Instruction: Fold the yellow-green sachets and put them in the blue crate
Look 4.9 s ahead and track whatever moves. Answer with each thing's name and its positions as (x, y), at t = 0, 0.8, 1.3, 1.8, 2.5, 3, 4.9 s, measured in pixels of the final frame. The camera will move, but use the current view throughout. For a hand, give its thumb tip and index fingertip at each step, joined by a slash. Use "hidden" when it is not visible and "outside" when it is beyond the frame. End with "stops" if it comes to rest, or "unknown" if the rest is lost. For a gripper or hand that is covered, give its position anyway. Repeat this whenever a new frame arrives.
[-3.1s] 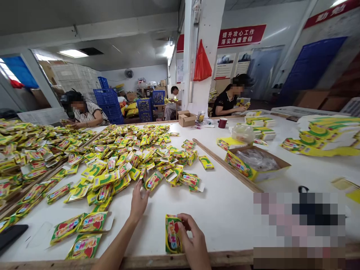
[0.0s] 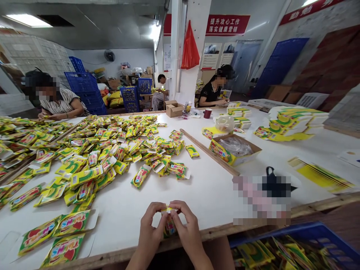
yellow-green sachet: (141, 176) (141, 176) (141, 176) (151, 195) (162, 221) (160, 225) hidden
left hand: (166, 212)/(167, 209) (167, 210)/(169, 210) (151, 187)/(149, 177) (153, 202)/(142, 183) (160, 211)/(161, 209) (158, 210)/(160, 209) (158, 196)/(158, 180)

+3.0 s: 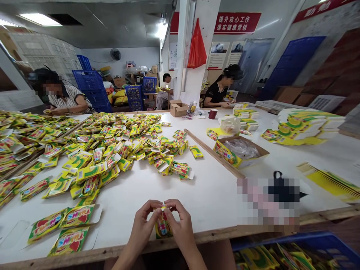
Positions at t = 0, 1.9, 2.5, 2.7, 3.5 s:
yellow-green sachet: hidden (159, 177) (162, 217) (164, 221) (166, 221)
left hand: (160, 208)/(163, 208) (161, 195)/(161, 178) (159, 218)/(157, 201) (162, 218)/(163, 206) (161, 212)/(163, 209)

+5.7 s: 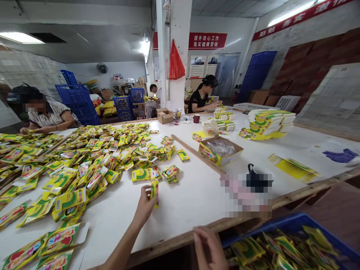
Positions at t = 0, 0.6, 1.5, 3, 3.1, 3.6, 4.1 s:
yellow-green sachet: (154, 191) (155, 220) (147, 226) hidden hidden hidden hidden
yellow-green sachet: hidden hidden (105, 192) (148, 223) (149, 229) (151, 223) (151, 222)
left hand: (156, 195)/(153, 187) (152, 220)/(150, 206) (147, 218)/(149, 213) (147, 230)/(147, 212) (153, 230)/(150, 206) (152, 220)/(155, 216) (149, 215)/(150, 208)
right hand: (188, 231)/(187, 225) (161, 215)/(160, 207) (153, 215)/(149, 215) unknown

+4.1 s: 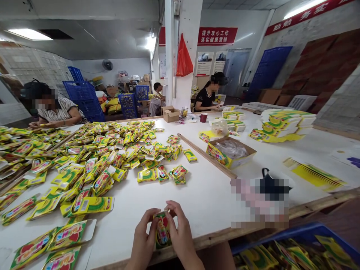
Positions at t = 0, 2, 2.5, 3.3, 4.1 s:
yellow-green sachet: (147, 175) (147, 201) (159, 219) (166, 227) (163, 231)
left hand: (158, 218)/(159, 211) (145, 200)/(147, 194) (156, 215)/(154, 202) (162, 211)/(162, 205) (162, 210)/(163, 212)
right hand: (170, 213)/(165, 207) (179, 222)/(177, 218) (165, 217)/(163, 202) (170, 209)/(168, 205) (163, 207)/(162, 212)

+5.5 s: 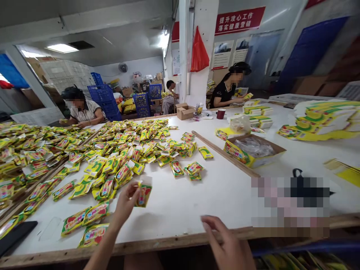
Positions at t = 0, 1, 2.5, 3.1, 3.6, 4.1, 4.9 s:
yellow-green sachet: (143, 194) (180, 219) hidden hidden hidden hidden hidden
yellow-green sachet: (123, 173) (123, 173) (122, 172) (174, 206) (174, 217) stops
left hand: (141, 188)/(140, 184) (177, 209)/(178, 204) (126, 176)/(122, 169) (178, 217)/(168, 199) (173, 212)/(172, 202) (169, 209)/(172, 205) (170, 213)/(172, 212)
right hand: (198, 220)/(195, 215) (182, 205)/(178, 203) unknown

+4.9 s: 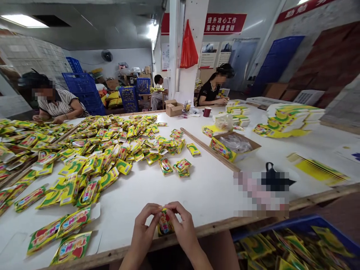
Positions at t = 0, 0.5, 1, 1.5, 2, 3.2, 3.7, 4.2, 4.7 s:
yellow-green sachet: (109, 178) (109, 178) (122, 184) (167, 219) (166, 220) (165, 220) (195, 215) hidden hidden
yellow-green sachet: (182, 166) (182, 166) (182, 166) (182, 166) (182, 166) (182, 166) (182, 166) (182, 166) (171, 200)
left hand: (160, 214)/(163, 213) (143, 193)/(138, 180) (125, 182)/(119, 174) (164, 213)/(162, 207) (158, 209)/(152, 196) (160, 204)/(161, 204) (158, 212)/(157, 200) (166, 216)/(167, 214) (159, 211)/(154, 198)

